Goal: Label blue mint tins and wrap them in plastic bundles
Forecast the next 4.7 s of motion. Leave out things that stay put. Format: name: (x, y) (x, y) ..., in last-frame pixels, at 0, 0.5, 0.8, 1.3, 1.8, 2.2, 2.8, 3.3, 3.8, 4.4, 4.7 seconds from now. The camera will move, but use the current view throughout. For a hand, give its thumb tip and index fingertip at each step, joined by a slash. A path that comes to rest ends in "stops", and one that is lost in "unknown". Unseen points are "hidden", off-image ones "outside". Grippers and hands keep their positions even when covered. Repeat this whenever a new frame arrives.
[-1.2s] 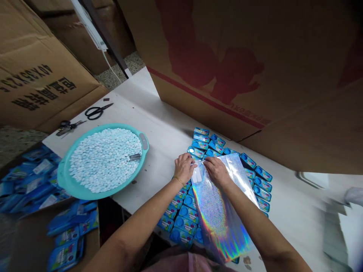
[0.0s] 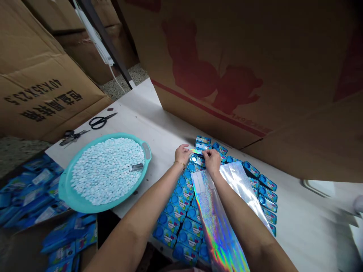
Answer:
holographic sticker sheet: (230, 214) (230, 214) (229, 216) (230, 217) (230, 219) (230, 220) (230, 217) (230, 217) (230, 217) (232, 224) (233, 223)
holographic sticker strip: hidden hidden hidden hidden hidden hidden (200, 170) (192, 158) (196, 159) (199, 160) (199, 160)
left hand: (192, 150)/(190, 145) (188, 152)/(191, 151) (200, 176)/(198, 173) (200, 175)/(197, 173) (198, 174)/(197, 173) (200, 176)/(197, 173) (194, 168)/(192, 164) (188, 156)/(187, 151) (185, 162)/(190, 159) (205, 175)/(204, 174) (206, 176)/(204, 175)
right hand: (204, 150)/(204, 154) (211, 156)/(205, 153) (205, 174)/(201, 168) (211, 176)/(207, 172) (206, 177)/(202, 173) (214, 187)/(210, 188) (207, 169)/(207, 171) (201, 160)/(199, 162) (205, 166)/(200, 161) (215, 178)/(210, 172) (223, 184)/(220, 183)

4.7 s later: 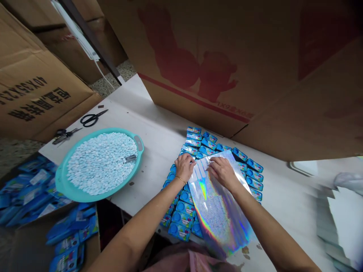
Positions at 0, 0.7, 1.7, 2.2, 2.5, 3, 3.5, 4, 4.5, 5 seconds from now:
holographic sticker sheet: (219, 200) (221, 199) (221, 199) (217, 200) (220, 202) (225, 208) (228, 207) (232, 211) (232, 208) (232, 208)
holographic sticker strip: hidden (186, 162) (184, 154) (185, 155) stops
holographic sticker strip: hidden hidden hidden hidden hidden hidden hidden (223, 176) (183, 174) (181, 161)
left hand: (196, 162)/(194, 162) (178, 161)/(181, 159) (180, 152)/(178, 153) (201, 164)/(199, 160) (204, 164)/(200, 161) (208, 163)/(207, 164) (211, 164)/(210, 166) (208, 163)/(211, 165) (178, 174)/(178, 171) (175, 159)/(173, 154)
right hand: (210, 167)/(209, 167) (188, 160)/(190, 166) (191, 155)/(193, 155) (207, 160)/(204, 155) (213, 163)/(210, 162) (219, 168)/(213, 161) (220, 172)/(214, 164) (238, 179)/(236, 181) (189, 176)/(190, 179) (186, 163)/(186, 166)

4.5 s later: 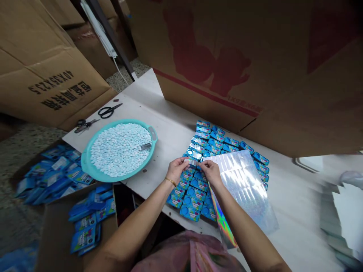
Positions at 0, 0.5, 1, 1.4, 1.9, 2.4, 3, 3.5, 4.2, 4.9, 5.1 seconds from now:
holographic sticker sheet: (239, 193) (239, 193) (239, 193) (234, 195) (238, 195) (238, 199) (241, 199) (236, 196) (237, 194) (236, 201) (235, 201)
holographic sticker strip: (193, 162) (190, 152) (192, 153) stops
left hand: (190, 160)/(189, 158) (185, 149)/(184, 145) (181, 152)/(186, 149) (224, 158)/(222, 153) (224, 156)/(222, 155) (228, 157)/(226, 159) stops
right hand: (200, 162)/(201, 166) (196, 153)/(196, 156) (199, 160)/(194, 155) (231, 154)/(228, 150) (233, 158)/(230, 153) (232, 159)/(228, 156) (233, 162)/(230, 156) (233, 162)/(229, 156) (234, 164)/(229, 157) (233, 163)/(229, 158) (236, 162)/(233, 160)

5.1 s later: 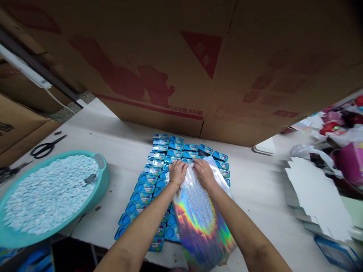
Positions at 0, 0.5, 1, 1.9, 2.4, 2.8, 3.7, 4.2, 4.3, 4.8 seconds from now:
holographic sticker strip: hidden (183, 176) (146, 175) (146, 179) stops
holographic sticker strip: hidden hidden hidden hidden hidden hidden (137, 198) (141, 189) (141, 190) (144, 189)
left hand: (187, 165)/(187, 168) (167, 169)/(178, 171) (138, 174)/(137, 170) (136, 178)/(136, 175) (190, 167)/(190, 163) (192, 164)/(192, 166) (133, 195)/(133, 188) (135, 188)/(135, 183) (135, 189)/(134, 184) (186, 170)/(186, 164)
right hand: (193, 168)/(191, 167) (187, 174)/(189, 177) (151, 174)/(152, 177) (149, 186)/(145, 181) (199, 163)/(196, 159) (201, 170)/(195, 165) (147, 196)/(147, 198) (146, 190)/(148, 190) (147, 192)/(148, 187) (197, 174)/(193, 170)

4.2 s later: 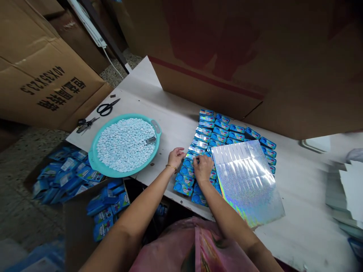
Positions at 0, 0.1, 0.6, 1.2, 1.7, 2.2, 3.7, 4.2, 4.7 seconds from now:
holographic sticker sheet: (246, 181) (246, 181) (244, 184) (238, 184) (245, 185) stops
holographic sticker strip: hidden hidden hidden hidden (237, 164) (189, 162) (191, 164) stops
left hand: (186, 154)/(184, 150) (184, 155)/(182, 151) (236, 148)/(236, 143) (240, 143)/(238, 144) (226, 153)/(231, 158) (184, 158)/(182, 152) (181, 155)/(186, 163) (231, 149)/(229, 143) (238, 148)/(236, 145)
right hand: (197, 158)/(197, 158) (198, 159)/(198, 156) (247, 154)/(241, 150) (252, 152)/(247, 149) (247, 165)/(243, 166) (194, 161)/(192, 162) (233, 171)/(227, 168) (251, 145)/(247, 140) (253, 146)/(250, 141)

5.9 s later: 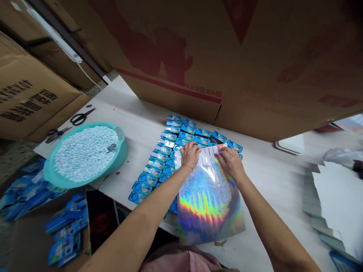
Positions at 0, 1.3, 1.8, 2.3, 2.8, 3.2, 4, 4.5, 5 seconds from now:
holographic sticker sheet: (209, 193) (195, 193) (195, 193) (195, 193) (203, 192) stops
holographic sticker strip: hidden (134, 188) (142, 180) (145, 180) stops
holographic sticker strip: hidden hidden hidden hidden hidden hidden (188, 178) (136, 189) (139, 189)
left hand: (200, 150)/(200, 150) (125, 188)/(132, 183) (136, 175)/(138, 169) (132, 179)/(139, 175) (204, 157)/(205, 149) (215, 148)/(214, 149) (183, 177)/(185, 170) (128, 187)/(129, 180) (134, 184)/(135, 178)
right hand: (219, 155)/(218, 155) (137, 191)/(140, 193) (147, 184)/(148, 186) (149, 192)/(146, 182) (231, 169)/(227, 165) (221, 150)/(217, 145) (195, 182)/(195, 184) (142, 193)/(142, 195) (145, 192)/(149, 192)

